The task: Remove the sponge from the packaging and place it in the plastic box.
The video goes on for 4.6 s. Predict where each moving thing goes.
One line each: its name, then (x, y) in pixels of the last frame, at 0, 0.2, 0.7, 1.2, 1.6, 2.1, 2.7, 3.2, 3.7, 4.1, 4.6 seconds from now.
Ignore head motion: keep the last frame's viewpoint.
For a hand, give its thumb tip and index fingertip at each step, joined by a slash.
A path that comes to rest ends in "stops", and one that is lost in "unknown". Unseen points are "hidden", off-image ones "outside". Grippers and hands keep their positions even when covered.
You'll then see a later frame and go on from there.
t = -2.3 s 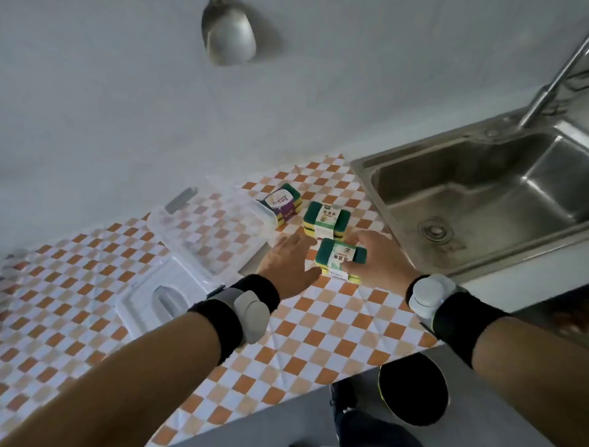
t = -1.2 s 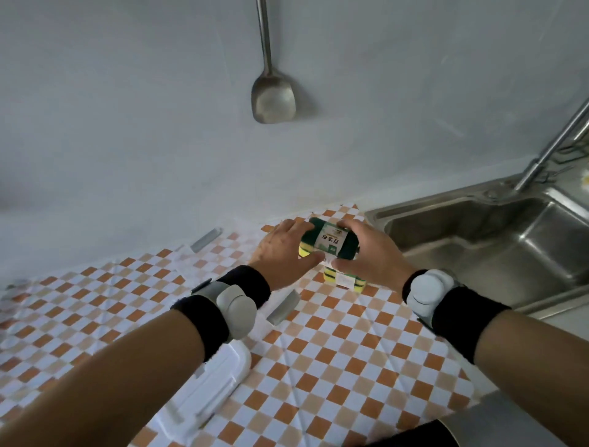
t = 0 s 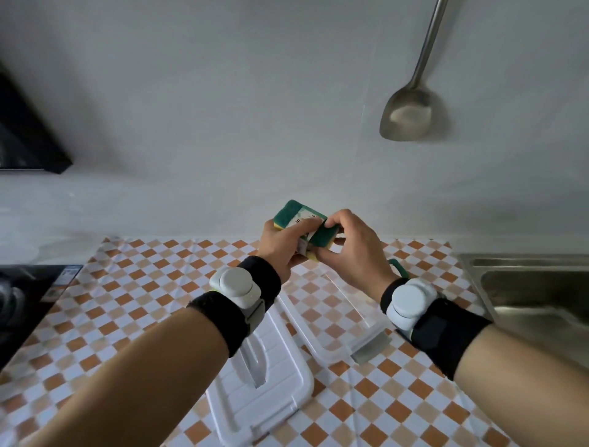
green and yellow sponge: (306, 223) (308, 224) (313, 229) (309, 235) (307, 239) (304, 239) (301, 245) (298, 267) (291, 285) (295, 296) (295, 296)
green and yellow sponge: (302, 236) (304, 242) (307, 243) (297, 237) (295, 235) (290, 226) (273, 222) (258, 223) (261, 227) (270, 222) (295, 225)
white and green paper sleeve: (305, 227) (304, 227) (305, 227) (301, 227) (298, 226) (294, 221) (272, 217) (256, 215) (259, 219) (266, 213) (286, 216)
left hand: (319, 225)/(313, 225) (317, 222)/(305, 223) (316, 220)/(315, 225) (308, 222)/(296, 217) (307, 221)/(292, 215) (315, 226)/(291, 216) (290, 218)/(268, 211) (270, 219)/(247, 203) (272, 222)/(250, 209) (280, 216)/(259, 203) (300, 218)/(279, 203)
right hand: (311, 248)/(327, 227) (316, 247)/(326, 238) (322, 247)/(327, 237) (312, 253)/(323, 247) (312, 254)/(321, 249) (312, 252)/(319, 247) (317, 267)/(328, 259) (309, 288)/(319, 277) (307, 311)/(312, 306) (296, 267)/(304, 254) (301, 228)/(314, 222)

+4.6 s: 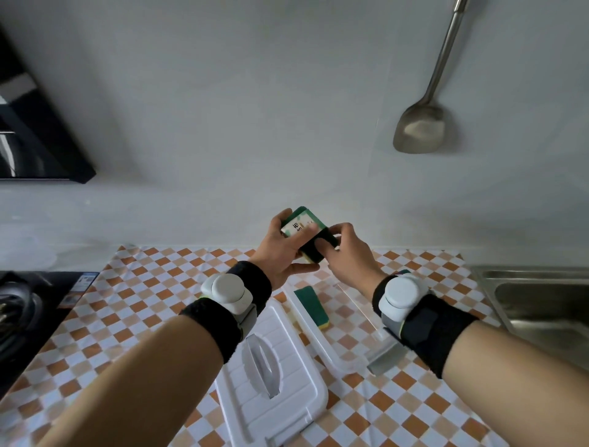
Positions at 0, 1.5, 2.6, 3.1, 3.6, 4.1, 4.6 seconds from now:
green and yellow sponge: (310, 235) (310, 299) stops
white and green paper sleeve: (303, 226) (278, 232) (482, 353) (491, 418) stops
green and yellow sponge: hidden hidden (446, 325) (446, 325) (442, 321) (450, 267) (351, 238)
green and yellow sponge: hidden hidden (436, 340) (436, 340) (429, 334) (431, 278) (333, 252)
white and green paper sleeve: (458, 325) (458, 325) (458, 325) (458, 325) (457, 330) (456, 275) (349, 245)
left hand: (317, 228)/(295, 213) (289, 228)/(266, 219) (490, 284)/(467, 292) (485, 313)/(478, 315) (466, 294)/(461, 297) (433, 263)/(419, 266) (366, 239)/(342, 245)
right hand: (318, 238)/(330, 232) (320, 304)/(323, 306) (516, 337)/(511, 335) (518, 408)/(517, 404) (460, 357)/(468, 324) (460, 296)/(474, 274) (368, 262)/(368, 260)

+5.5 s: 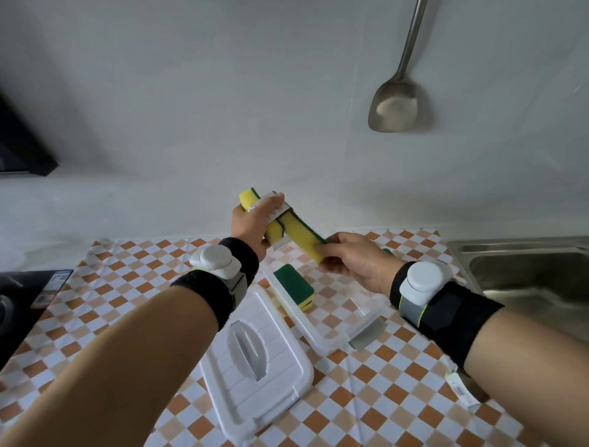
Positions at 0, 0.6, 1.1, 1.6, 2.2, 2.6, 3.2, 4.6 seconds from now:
green and yellow sponge: (303, 235) (316, 270) (314, 271) (312, 272) (320, 283) stops
green and yellow sponge: (261, 215) (269, 227) (268, 233) (268, 234) (284, 221) (304, 239) (314, 266) hidden
white and green paper sleeve: (274, 218) (280, 223) (279, 230) (278, 230) (295, 216) (281, 206) (275, 219) (439, 278)
left hand: (284, 197)/(279, 203) (295, 211)/(269, 210) (295, 219)/(267, 214) (294, 221)/(267, 215) (310, 205)/(295, 212) (297, 191)/(261, 194) (287, 205)/(257, 205) (422, 228)/(407, 239)
right hand: (314, 249)/(318, 248) (320, 277)/(333, 262) unknown

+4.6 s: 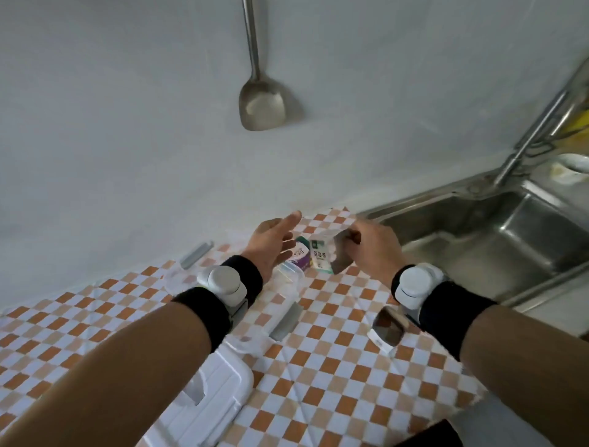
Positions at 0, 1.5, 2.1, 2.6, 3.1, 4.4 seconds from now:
white and green paper sleeve: (330, 252) (351, 306) stops
green and yellow sponge: hidden (315, 257) (264, 215) (176, 260) (174, 252) (234, 308)
green and yellow sponge: (300, 249) (306, 251) (250, 222) (177, 266) (172, 259) (170, 265)
purple paper sleeve: (298, 253) hidden (259, 212) (184, 243) (178, 239) (181, 250)
left hand: (299, 213)/(295, 225) (318, 266)/(303, 235) (268, 207)/(248, 205) (191, 235)/(191, 244) (186, 232)/(184, 241) (182, 239)/(170, 253)
right hand: (343, 236)/(346, 238) (357, 263)/(362, 264) (285, 243)/(291, 234) (188, 278)/(207, 258) (198, 259)/(212, 256) (247, 282)/(254, 280)

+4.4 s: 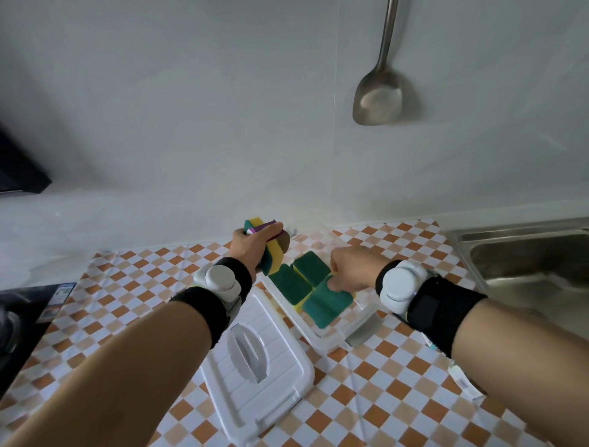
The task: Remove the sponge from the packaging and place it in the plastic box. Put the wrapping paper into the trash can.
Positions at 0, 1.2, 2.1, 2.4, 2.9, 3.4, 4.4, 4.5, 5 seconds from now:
green and yellow sponge: (327, 302) (328, 324) (328, 324) hidden hidden hidden hidden hidden hidden
green and yellow sponge: (264, 245) (285, 231) (319, 311) (328, 317) (328, 315) (328, 315) hidden hidden hidden
purple paper sleeve: (271, 234) (286, 221) (263, 235) (265, 237) (286, 239) (386, 265) (425, 369) stops
left hand: (281, 223)/(262, 234) (297, 212)/(278, 226) (270, 220)/(253, 234) (272, 223)/(254, 236) (298, 227)/(281, 237) (381, 233)/(364, 250) (440, 271)/(413, 276) (458, 277)/(428, 279) outside
right hand: (334, 280)/(341, 279) (283, 256)/(302, 240) (334, 293)/(326, 283) (342, 294)/(332, 294) (306, 254)/(317, 244) (408, 252)/(414, 258) (452, 337)/(460, 346) (472, 334)/(476, 341) outside

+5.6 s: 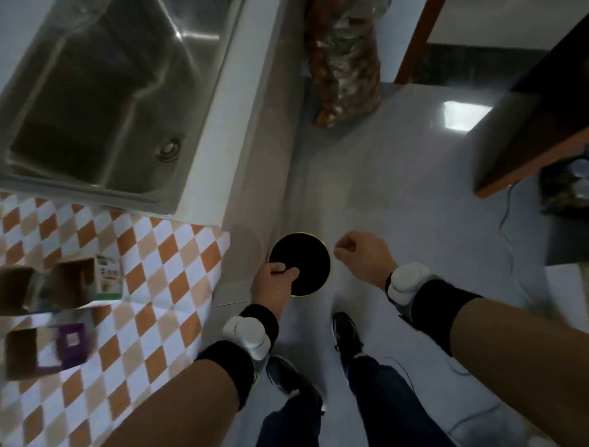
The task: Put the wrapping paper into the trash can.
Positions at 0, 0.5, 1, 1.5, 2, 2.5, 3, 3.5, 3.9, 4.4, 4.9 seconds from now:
white and green paper sleeve: (89, 281) (89, 281) (89, 281) (89, 281) (89, 281) (89, 281) (78, 277) (113, 287) (131, 303) (244, 312) (273, 347)
white and green paper sleeve: (23, 290) (23, 290) (23, 290) (23, 290) (23, 290) (23, 290) outside (51, 272) (85, 260) (227, 260) hidden
purple paper sleeve: (49, 347) (49, 347) (49, 347) (49, 347) (49, 347) (49, 347) (52, 352) (87, 371) (95, 380) (63, 393) hidden
black trash can with yellow rim: (300, 264) (300, 264) (303, 262) (328, 261) (299, 304) (256, 320) (251, 322) (249, 332) (248, 339) (260, 334) (251, 344)
left hand: (300, 270)/(288, 271) (288, 286)/(279, 294) (294, 281)/(284, 282) (310, 259)/(299, 259) (179, 244)/(165, 240) outside (43, 297)/(15, 284) (59, 306)/(62, 296) (81, 297)/(85, 295) (215, 300)/(215, 293) (123, 308)/(123, 288)
right hand: (335, 252)/(337, 252) (327, 265)/(334, 259) (332, 266)/(333, 268) (374, 268)/(375, 274) (367, 287)/(378, 300) (320, 283)/(330, 295) (317, 282)/(326, 295) (316, 288)/(323, 300) (320, 296)/(326, 308) (326, 295)/(331, 312) (324, 300)/(336, 321)

